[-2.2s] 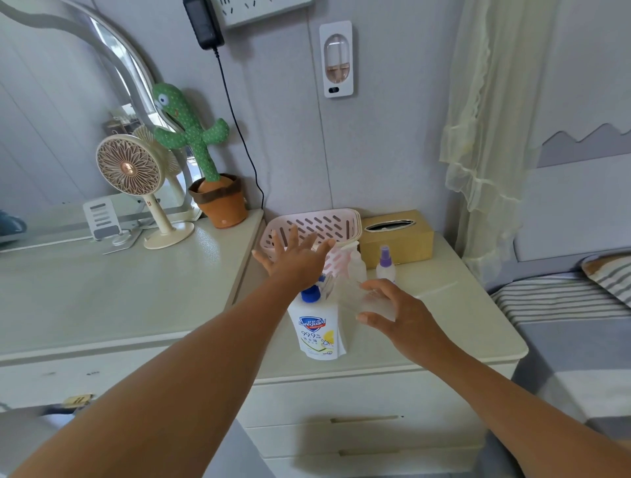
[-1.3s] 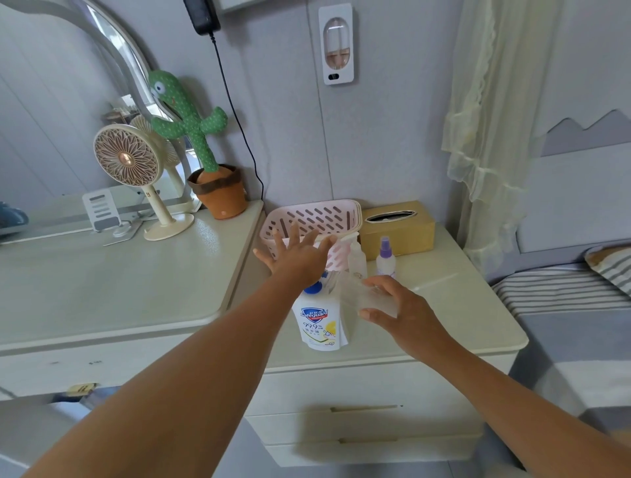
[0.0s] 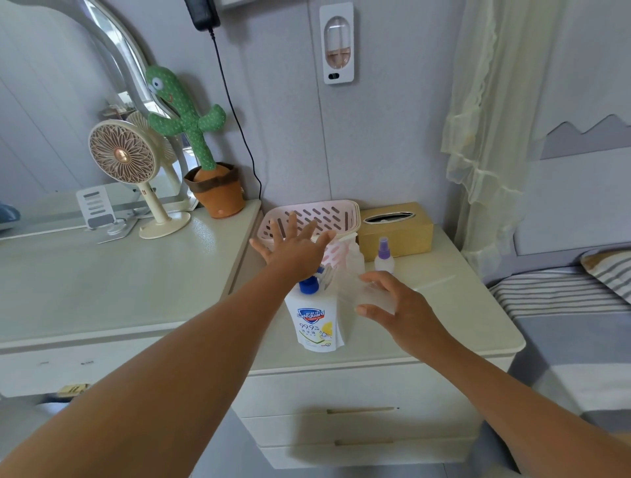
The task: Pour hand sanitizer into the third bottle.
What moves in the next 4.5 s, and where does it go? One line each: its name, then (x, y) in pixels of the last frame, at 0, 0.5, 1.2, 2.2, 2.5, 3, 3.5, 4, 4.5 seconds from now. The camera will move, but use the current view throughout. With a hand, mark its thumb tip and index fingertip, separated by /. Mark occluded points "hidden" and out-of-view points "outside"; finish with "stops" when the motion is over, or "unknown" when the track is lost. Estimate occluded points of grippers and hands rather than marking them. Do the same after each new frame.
left hand: (328, 231)/(314, 216) (329, 230)/(314, 215) (326, 234)/(314, 219) (330, 229)/(315, 217) (325, 246)/(320, 229) (320, 254)/(320, 232) (323, 246)/(321, 227) (327, 239)/(316, 222) (329, 235)/(316, 220)

